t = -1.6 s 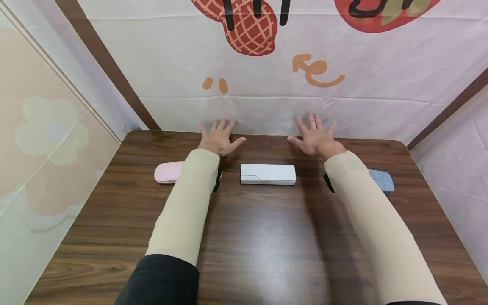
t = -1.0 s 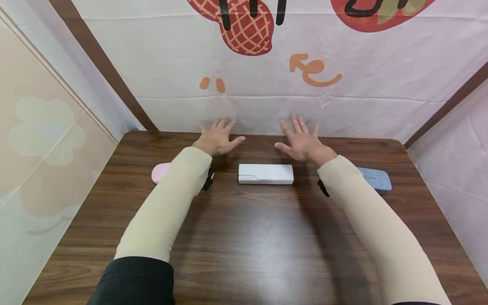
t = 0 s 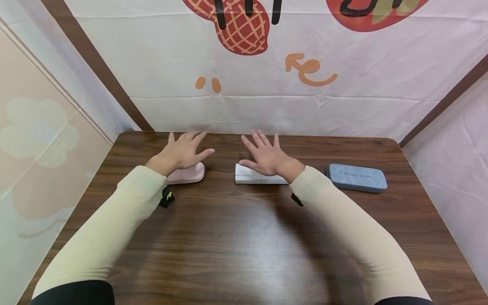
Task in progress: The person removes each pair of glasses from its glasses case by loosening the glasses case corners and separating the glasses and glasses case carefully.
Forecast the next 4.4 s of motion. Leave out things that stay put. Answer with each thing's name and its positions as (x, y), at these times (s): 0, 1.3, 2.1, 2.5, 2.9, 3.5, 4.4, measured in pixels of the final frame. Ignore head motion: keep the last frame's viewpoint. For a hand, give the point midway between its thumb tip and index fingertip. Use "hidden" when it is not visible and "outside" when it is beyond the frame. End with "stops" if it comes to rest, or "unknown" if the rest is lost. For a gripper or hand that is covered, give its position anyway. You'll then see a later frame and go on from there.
pink glasses case: (183, 175) (183, 175) (181, 172) (180, 173) (180, 175) (182, 177) (191, 185)
left hand: (200, 140) (158, 162) (156, 172) (156, 173) (156, 175) (159, 178) (166, 188)
right hand: (231, 148) (187, 168) (183, 172) (184, 172) (185, 174) (187, 176) (197, 186)

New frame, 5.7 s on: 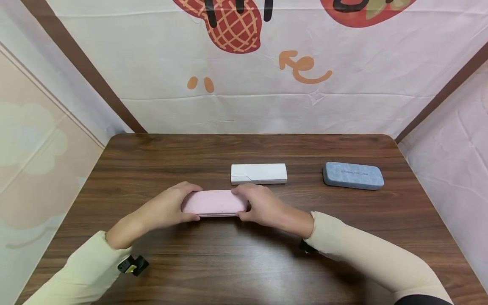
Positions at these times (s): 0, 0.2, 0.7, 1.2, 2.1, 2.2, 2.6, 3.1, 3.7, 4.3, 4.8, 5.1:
pink glasses case: (215, 203) (222, 205) (241, 208) (257, 210) (263, 213) stops
left hand: (192, 204) (198, 205) (216, 207) (232, 210) (240, 212) stops
right hand: (225, 202) (233, 203) (251, 207) (265, 208) (271, 212) (270, 212) (268, 212) (267, 212) (267, 213) (266, 213) (268, 210) (268, 209)

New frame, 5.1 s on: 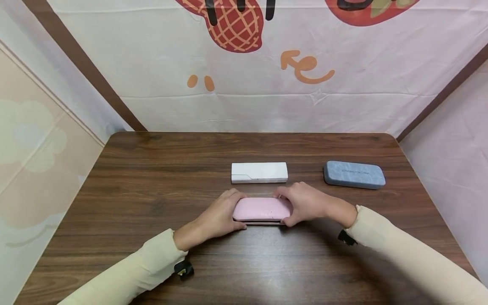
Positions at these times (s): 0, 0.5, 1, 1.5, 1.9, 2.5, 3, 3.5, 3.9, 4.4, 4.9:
right hand: (268, 210) (269, 211) (270, 207) (270, 204) (271, 200) (270, 200) (270, 199) (270, 199) (271, 196) (271, 191) (270, 192)

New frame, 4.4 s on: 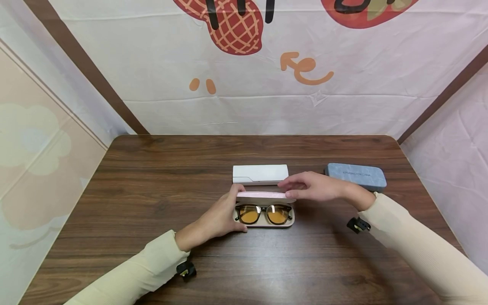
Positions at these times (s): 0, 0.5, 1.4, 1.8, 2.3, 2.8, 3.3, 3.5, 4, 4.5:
right hand: (272, 190) (270, 191) (264, 200) (259, 213) (254, 217) stops

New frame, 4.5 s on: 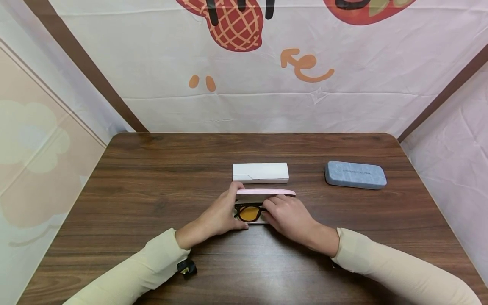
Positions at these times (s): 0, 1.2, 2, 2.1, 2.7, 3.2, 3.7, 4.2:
black-framed glasses with amber lenses: (261, 212) (269, 208) (268, 229) (267, 232) (260, 248) (254, 253) (248, 253) (243, 255)
right hand: (254, 212) (268, 208) (267, 229) (267, 232) (258, 248) (251, 252) (245, 254) (239, 254)

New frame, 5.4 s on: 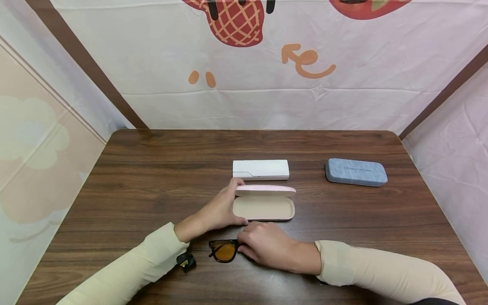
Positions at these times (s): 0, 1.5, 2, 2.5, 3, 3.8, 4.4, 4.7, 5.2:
right hand: (233, 248) (232, 231) (235, 219) (242, 205) (257, 190) (266, 183) (265, 186) (264, 188) (264, 191)

